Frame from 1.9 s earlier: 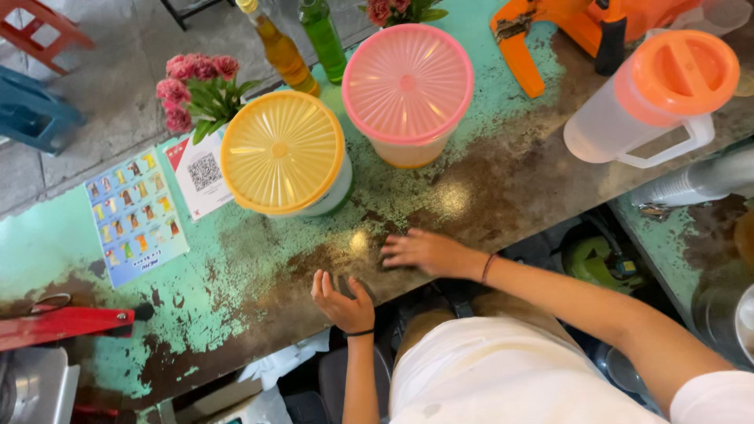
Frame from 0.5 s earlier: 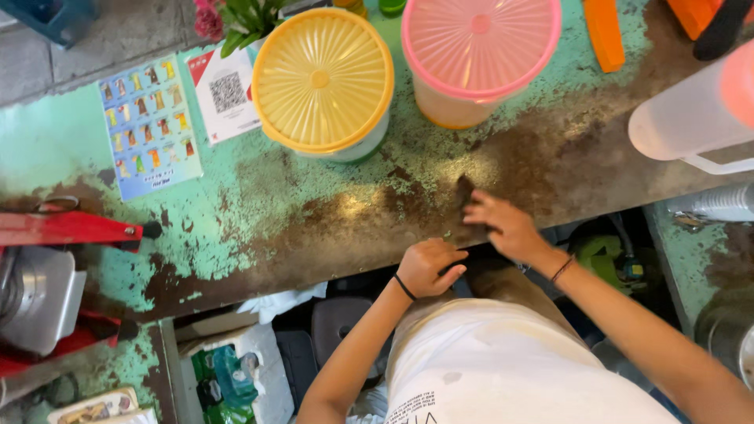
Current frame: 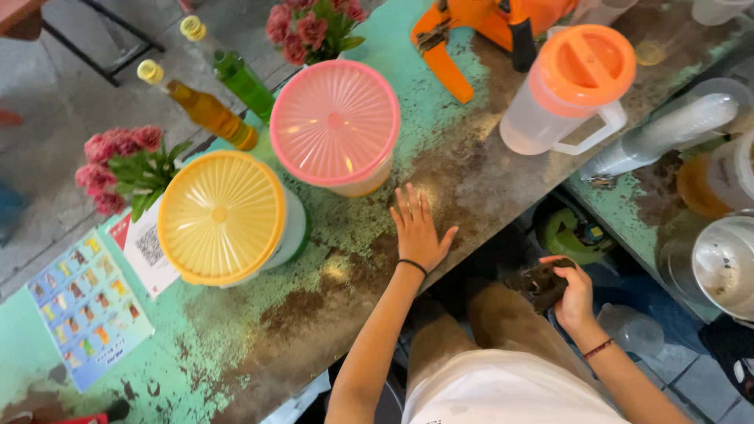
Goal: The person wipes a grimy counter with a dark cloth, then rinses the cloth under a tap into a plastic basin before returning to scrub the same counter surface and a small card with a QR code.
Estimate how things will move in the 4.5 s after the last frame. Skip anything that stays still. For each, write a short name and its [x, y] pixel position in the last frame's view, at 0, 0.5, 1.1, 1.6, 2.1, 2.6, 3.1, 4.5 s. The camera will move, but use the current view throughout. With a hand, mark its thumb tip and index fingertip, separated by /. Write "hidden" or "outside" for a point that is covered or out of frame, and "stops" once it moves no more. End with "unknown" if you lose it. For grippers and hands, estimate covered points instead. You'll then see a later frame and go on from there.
dark cloth: [541, 283] [625, 362] outside outside outside outside outside outside
left hand: [456, 225]/[418, 191] [570, 256]/[555, 214] outside outside outside outside outside outside
right hand: [559, 270]/[546, 261] [655, 353]/[639, 334] outside outside outside outside outside outside

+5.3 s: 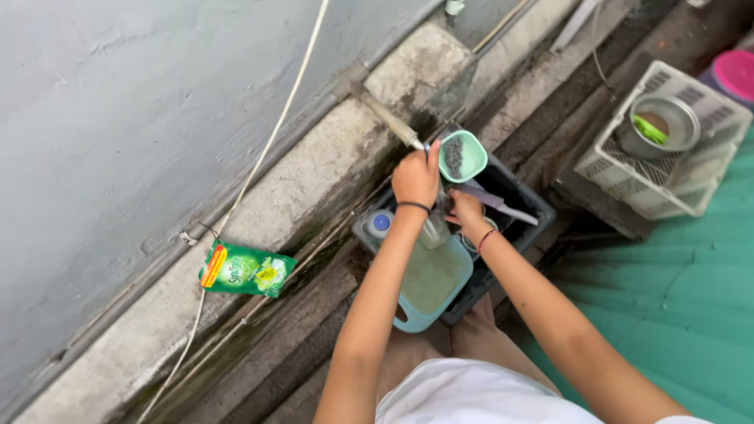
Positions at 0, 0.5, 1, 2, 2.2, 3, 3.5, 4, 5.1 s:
dark cloth: [447, 203] [453, 212] [449, 220] [453, 213] [459, 217] [476, 211] [307, 302] outside outside
left hand: [431, 149]/[427, 166] [436, 199]/[440, 197] [432, 200]/[440, 203] [438, 198]/[448, 202] [440, 208]/[466, 203] [404, 277]/[414, 279] outside outside outside
right hand: [450, 189]/[448, 194] [462, 208]/[457, 208] [446, 207]/[441, 210] [448, 173]/[449, 157] [463, 227]/[454, 216] [462, 196]/[466, 207] [285, 305]/[295, 309] outside outside

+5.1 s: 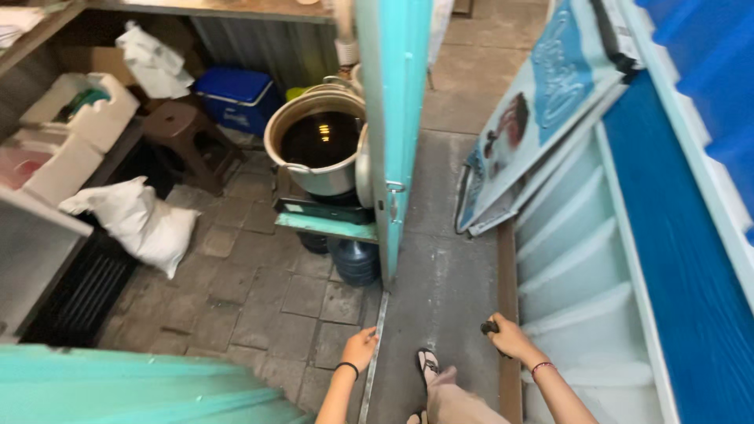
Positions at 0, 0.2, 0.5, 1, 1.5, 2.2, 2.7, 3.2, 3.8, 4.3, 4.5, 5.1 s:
dark cloth: [489, 327] [431, 301] [341, 287] [221, 217] [196, 120] [197, 19] outside outside outside outside outside outside
left hand: [379, 332]/[376, 322] [360, 314]/[357, 305] [325, 280]/[330, 274] [211, 227]/[215, 223] [194, 163]/[197, 155] [188, 14]/[199, 21] outside outside outside outside outside outside
right hand: [490, 334]/[487, 323] [425, 301]/[421, 294] [337, 275]/[337, 280] [232, 195]/[229, 205] [200, 117]/[200, 114] [210, 7]/[209, 10] outside outside outside outside outside outside

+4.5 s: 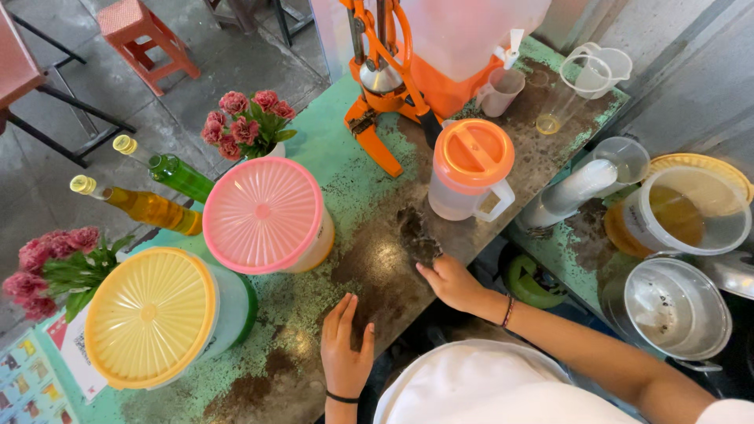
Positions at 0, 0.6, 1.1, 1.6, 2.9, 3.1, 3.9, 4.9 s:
dark cloth: [417, 239] [383, 285] [324, 350] outside [251, 413] [339, 329] [382, 264] [405, 265]
left hand: [370, 323]/[357, 297] [292, 387]/[254, 381] outside outside outside [288, 393]/[263, 382] [316, 376]/[294, 362] [321, 374]/[301, 359]
right hand: [419, 272]/[424, 272] [395, 316]/[367, 286] [332, 373]/[298, 360] outside outside/[231, 415] [347, 347]/[320, 327] [376, 279]/[366, 248] [400, 280]/[394, 250]

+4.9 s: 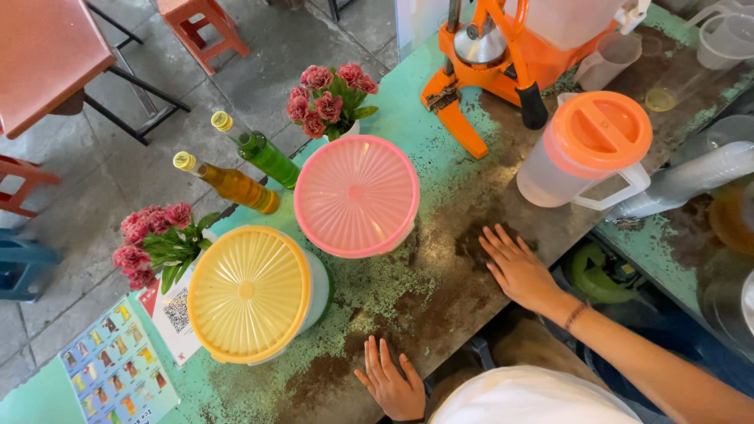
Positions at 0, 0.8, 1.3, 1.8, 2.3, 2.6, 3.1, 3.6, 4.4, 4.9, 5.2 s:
dark cloth: [485, 250] [504, 269] [504, 269] [504, 269] [504, 269] [504, 269] [531, 188] [518, 87] [523, 80] [535, 105] [540, 102]
clear pitcher with orange lid: [581, 153] [581, 153] [581, 153] [580, 156] [612, 131] [622, 132] stops
right hand: [485, 265]/[479, 234] [476, 154]/[477, 134] [473, 150]/[480, 127] [636, 168]/[630, 174] [678, 75]/[667, 79] [693, 152]/[706, 146] [546, 168]/[535, 179] [506, 97]/[528, 82] [514, 87]/[527, 86] [552, 92]/[537, 106] [562, 91]/[546, 100]

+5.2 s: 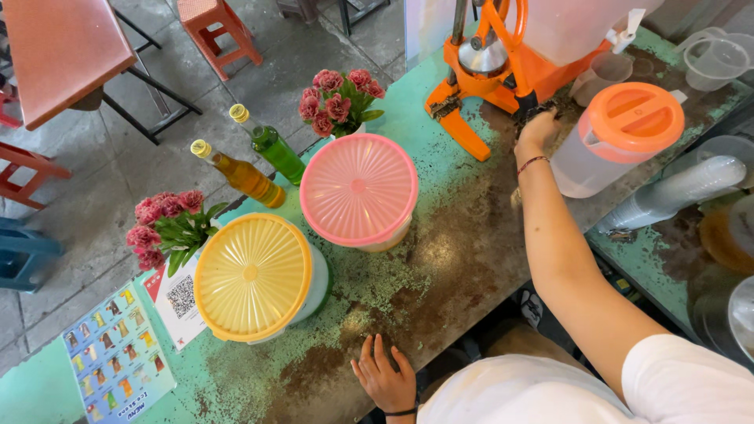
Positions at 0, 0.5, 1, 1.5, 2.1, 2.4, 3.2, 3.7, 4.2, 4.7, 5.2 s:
dark cloth: [537, 115] [532, 138] [474, 142] [472, 145] [523, 235] [473, 248] [520, 217] [448, 329] [424, 338] [497, 230] [382, 350]
left hand: [391, 350]/[376, 338] [391, 349]/[376, 338] [391, 350]/[376, 339] [391, 348]/[376, 337] [394, 349]/[380, 337] [394, 349]/[380, 338] [393, 349]/[379, 336] [390, 350]/[376, 338] [391, 286]/[362, 274] [389, 254]/[375, 234] [342, 397]/[313, 402]
right hand: [557, 105]/[542, 114] [546, 125]/[527, 123] [465, 156]/[486, 153] [465, 151]/[483, 152] [541, 251]/[524, 229] [490, 252]/[484, 232] [520, 218]/[527, 220] [464, 312]/[444, 305] [431, 348]/[421, 336] [503, 231]/[492, 218] [415, 353]/[387, 351]

